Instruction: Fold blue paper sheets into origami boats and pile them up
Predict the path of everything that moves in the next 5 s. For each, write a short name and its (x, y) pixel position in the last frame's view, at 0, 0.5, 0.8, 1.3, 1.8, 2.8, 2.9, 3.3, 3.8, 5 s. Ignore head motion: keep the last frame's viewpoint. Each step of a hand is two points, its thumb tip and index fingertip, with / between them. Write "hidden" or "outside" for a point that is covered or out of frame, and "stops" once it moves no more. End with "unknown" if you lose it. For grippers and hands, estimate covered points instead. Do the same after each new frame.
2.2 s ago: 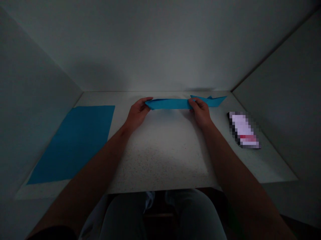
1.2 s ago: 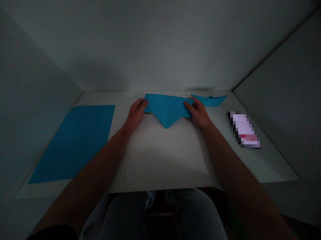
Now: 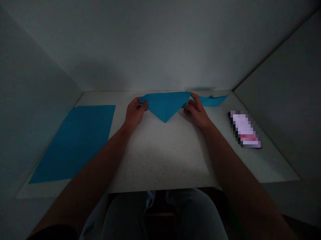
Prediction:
blue origami paper boat: (165, 105) (160, 106) (159, 106) (160, 107) (164, 107) (170, 110) (171, 109) (168, 108) (170, 98) (167, 99)
left hand: (150, 100)/(146, 101) (146, 98)/(142, 98) (146, 99)/(142, 99) (146, 98)/(142, 99) (150, 100)/(146, 101) (151, 104)/(151, 101) (149, 105)/(152, 102) (154, 111)/(153, 97) (157, 108)/(151, 108) (155, 107)/(150, 103)
right hand: (183, 105)/(184, 93) (181, 108)/(185, 96) (180, 110)/(180, 106) (178, 113)/(178, 109) (179, 109)/(181, 108) (184, 102)/(185, 100) (186, 100)/(186, 100) (184, 108)/(184, 102) (183, 104)/(186, 106) (181, 106)/(185, 101)

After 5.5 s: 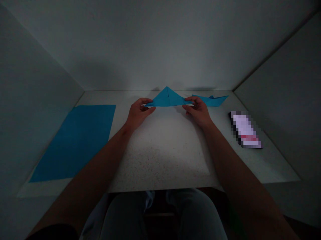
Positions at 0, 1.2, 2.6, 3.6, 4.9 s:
blue origami paper boat: (168, 98) (169, 104) (164, 103) (169, 106) (169, 107)
left hand: (155, 109)/(151, 103) (154, 108)/(149, 108) (161, 107)/(160, 106) (159, 110)/(158, 102) (162, 113)/(160, 110)
right hand: (182, 107)/(186, 101) (180, 108)/(183, 99) (174, 109)/(173, 103) (176, 109)/(177, 103) (176, 109)/(176, 105)

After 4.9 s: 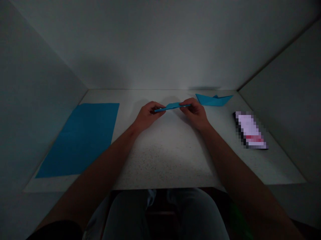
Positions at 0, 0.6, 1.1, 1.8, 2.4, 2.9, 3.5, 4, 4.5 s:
blue origami paper boat: (173, 107) (169, 113) (170, 110) (169, 112) (169, 113) (171, 112) (164, 110) (167, 108) (168, 110)
left hand: (165, 112)/(163, 109) (172, 124)/(169, 113) (170, 120)/(164, 109) (169, 123)/(168, 114) (168, 123)/(167, 112) (167, 122)/(167, 107) (159, 109)/(162, 102) (167, 112)/(163, 104) (165, 105)/(161, 109)
right hand: (179, 108)/(180, 105) (171, 120)/(171, 107) (172, 119)/(173, 105) (171, 121)/(169, 106) (171, 121)/(169, 106) (171, 121)/(170, 104) (172, 113)/(175, 99) (172, 109)/(175, 109) (172, 108)/(175, 109)

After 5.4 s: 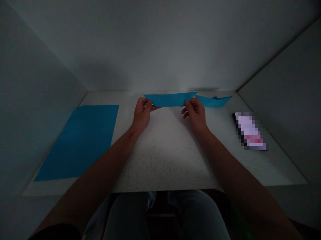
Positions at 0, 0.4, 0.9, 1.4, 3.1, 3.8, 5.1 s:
blue origami paper boat: (170, 100) (166, 103) (167, 105) (170, 106) (164, 122) hidden (177, 123)
blue origami paper boat: (214, 102) (214, 102) (214, 102) (214, 102) (183, 121) (180, 120) (181, 107)
left hand: (151, 98)/(148, 102) (164, 107)/(159, 107) (153, 97)/(153, 105) (157, 103)/(151, 114) (164, 116)/(163, 117) (164, 116)/(163, 116) (164, 113)/(164, 116)
right hand: (183, 100)/(188, 104) (177, 106)/(184, 108) (183, 102)/(177, 117) (189, 98)/(187, 99) (196, 123)/(194, 122) (192, 123)/(190, 123) (187, 107)/(185, 107)

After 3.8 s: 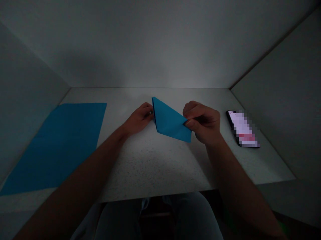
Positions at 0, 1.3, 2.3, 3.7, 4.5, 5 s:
blue origami paper boat: hidden (170, 122) (171, 125) (196, 100) (205, 102) (205, 102)
blue origami paper boat: (171, 121) (174, 105) (172, 108) (200, 93) (206, 94) (206, 94)
blue paper sheet: (61, 144) (61, 144) (61, 144) (61, 144) (61, 144) (170, 174)
left hand: (156, 115)/(156, 115) (157, 112)/(156, 114) (160, 114)/(160, 116) (158, 110)/(157, 105) (81, 158)/(71, 140) (109, 190)/(121, 185)
right hand: (184, 124)/(182, 123) (180, 105)/(178, 105) (177, 103)/(178, 104) (208, 103)/(209, 93) (176, 111)/(174, 111) (177, 105)/(176, 107)

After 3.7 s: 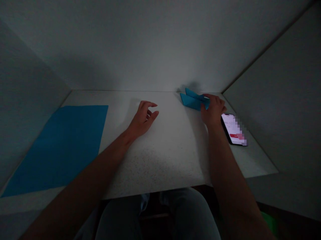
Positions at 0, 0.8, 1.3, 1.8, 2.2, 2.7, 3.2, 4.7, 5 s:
blue origami paper boat: (192, 103) (202, 105) stops
blue paper sheet: (67, 144) (67, 144) (175, 171) (166, 115) (160, 119) (167, 119) (164, 126) (154, 118) (151, 117)
left hand: (158, 112)/(156, 107) (84, 158)/(74, 140) (115, 185)/(126, 181) (142, 106)/(138, 109) (137, 101)/(137, 105) (151, 115)/(156, 111) (157, 120)/(151, 109) (134, 103)/(121, 98) (132, 99)/(115, 95)
right hand: (203, 105)/(203, 96) (174, 113)/(172, 113) (175, 107)/(174, 110) (185, 102)/(172, 108) (189, 99)/(175, 104) (175, 108)/(172, 104) (175, 110)/(173, 109) (174, 111)/(171, 109) (171, 118)/(167, 113)

